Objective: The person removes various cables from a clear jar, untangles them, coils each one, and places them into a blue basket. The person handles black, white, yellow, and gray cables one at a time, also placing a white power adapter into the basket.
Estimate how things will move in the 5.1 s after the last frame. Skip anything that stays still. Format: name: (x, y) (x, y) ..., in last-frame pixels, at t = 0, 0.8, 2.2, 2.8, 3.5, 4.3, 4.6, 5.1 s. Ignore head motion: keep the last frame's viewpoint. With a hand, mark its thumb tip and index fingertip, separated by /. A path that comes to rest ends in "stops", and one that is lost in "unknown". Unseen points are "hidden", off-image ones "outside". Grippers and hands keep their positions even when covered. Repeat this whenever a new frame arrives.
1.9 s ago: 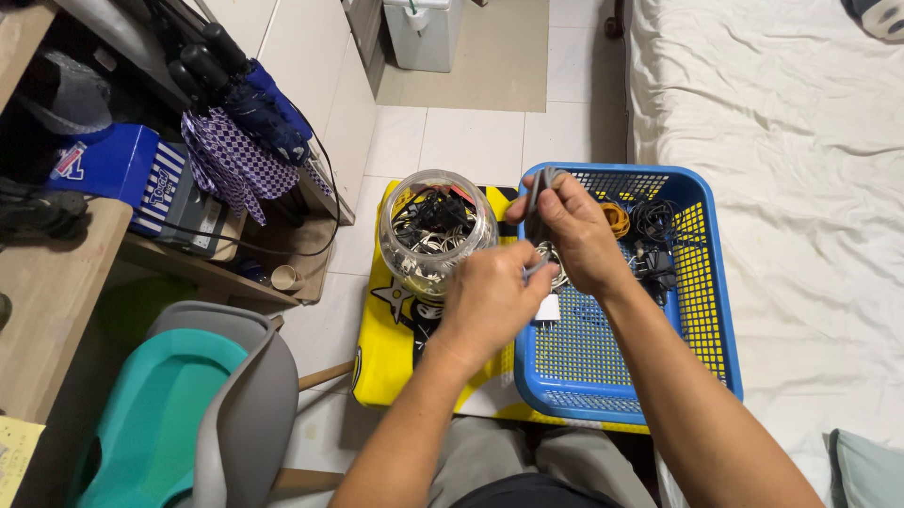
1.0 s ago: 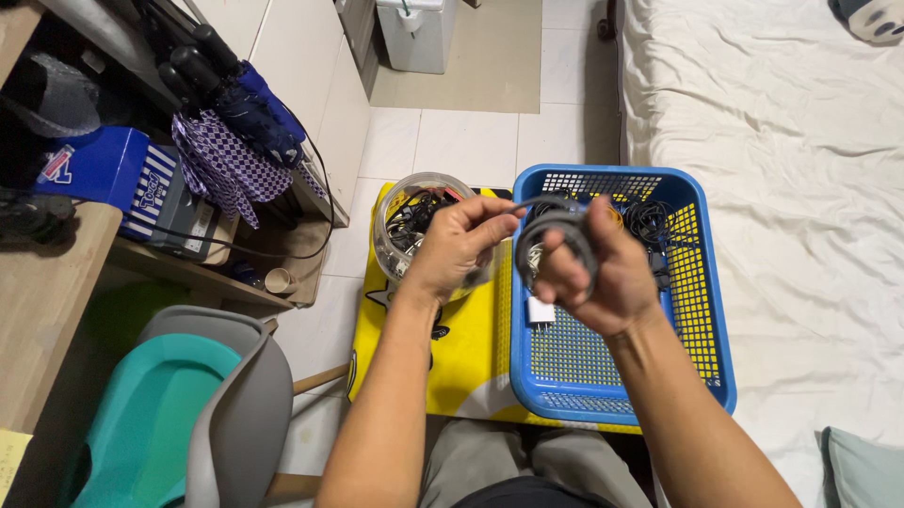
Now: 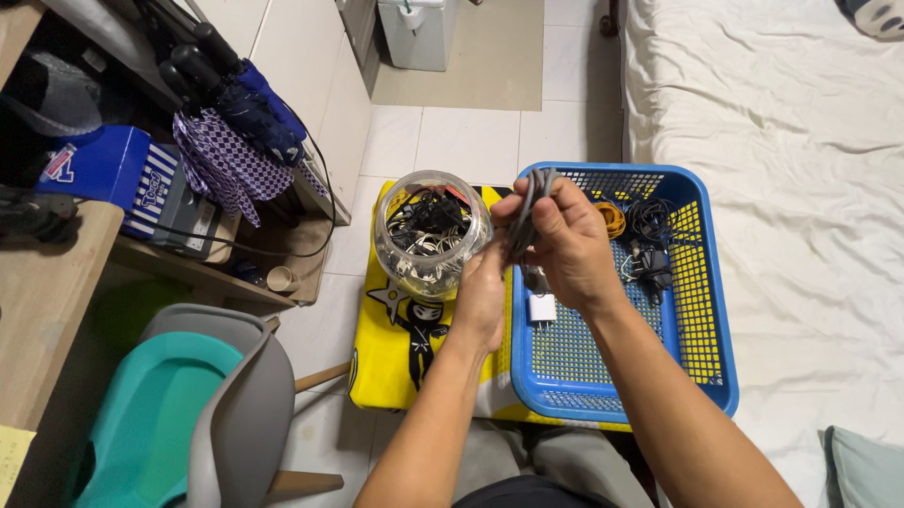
gray cable: (528, 214) (529, 210) (514, 231) stops
left hand: (502, 233)/(530, 231) (526, 246)/(513, 244) (513, 236)/(505, 217) (503, 238)/(495, 217) (529, 239)/(516, 213) (519, 242)/(485, 194) (519, 235)/(510, 207) (519, 233)/(511, 208)
right hand: (546, 204)/(524, 193) (549, 197)/(526, 188) (552, 205)/(528, 196) (548, 211)/(535, 198) (547, 212)/(534, 198) (552, 214)/(534, 201) (553, 216)/(538, 201) (550, 222)/(554, 206)

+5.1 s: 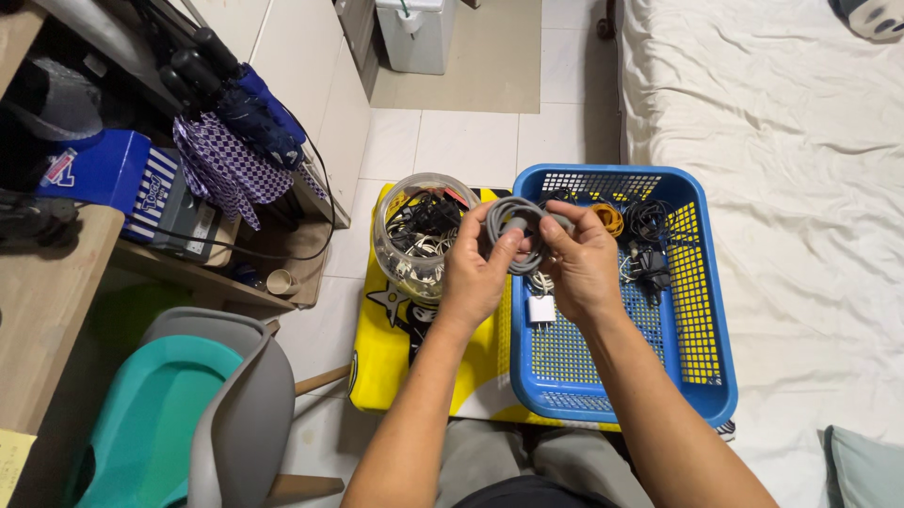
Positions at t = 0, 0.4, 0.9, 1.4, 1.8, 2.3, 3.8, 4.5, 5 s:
gray cable: (518, 234) (521, 240) (524, 235) (518, 234) (514, 239) (520, 248) (515, 261) (509, 259) (514, 252)
left hand: (518, 233)/(510, 209) (521, 235)/(517, 221) (520, 236)/(511, 216) (514, 234)/(509, 206) (507, 228)/(502, 200) (499, 208)/(514, 203) (504, 215)/(504, 226) (530, 234)/(499, 225) (523, 222)/(501, 212)
right hand: (549, 222)/(553, 207) (547, 223)/(557, 217) (546, 220)/(560, 212) (540, 215)/(555, 203) (532, 226)/(541, 213) (563, 216)/(546, 206) (551, 255)/(540, 248) (545, 254)/(541, 250) (557, 254)/(548, 226)

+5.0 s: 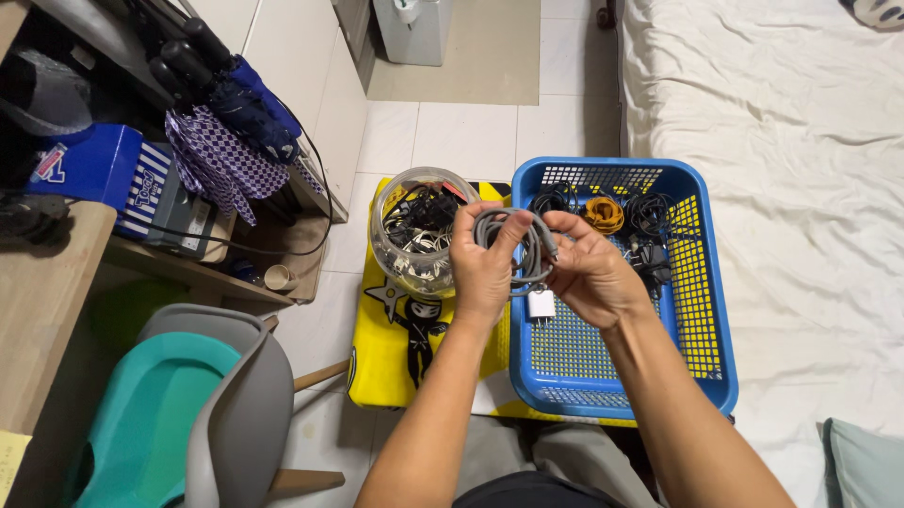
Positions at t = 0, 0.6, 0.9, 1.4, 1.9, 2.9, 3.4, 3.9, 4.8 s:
gray cable: (514, 248) (507, 258) (516, 261) (538, 248) (568, 229) (585, 253) (592, 257) (585, 253) hidden
left hand: (524, 218)/(501, 208) (505, 215)/(503, 221) (516, 219)/(514, 223) (506, 241)/(498, 232) (551, 229)/(534, 213) (571, 249)/(560, 238) (570, 269)/(577, 243) (579, 277)/(565, 239) (541, 179)/(524, 139)
right hand: (558, 250)/(549, 221) (540, 234)/(541, 234) (538, 242)/(519, 224) (553, 232)/(538, 216) (595, 229)/(589, 201) (603, 257)/(603, 245) (610, 261)/(608, 251) (600, 259)/(602, 250) (558, 168)/(566, 148)

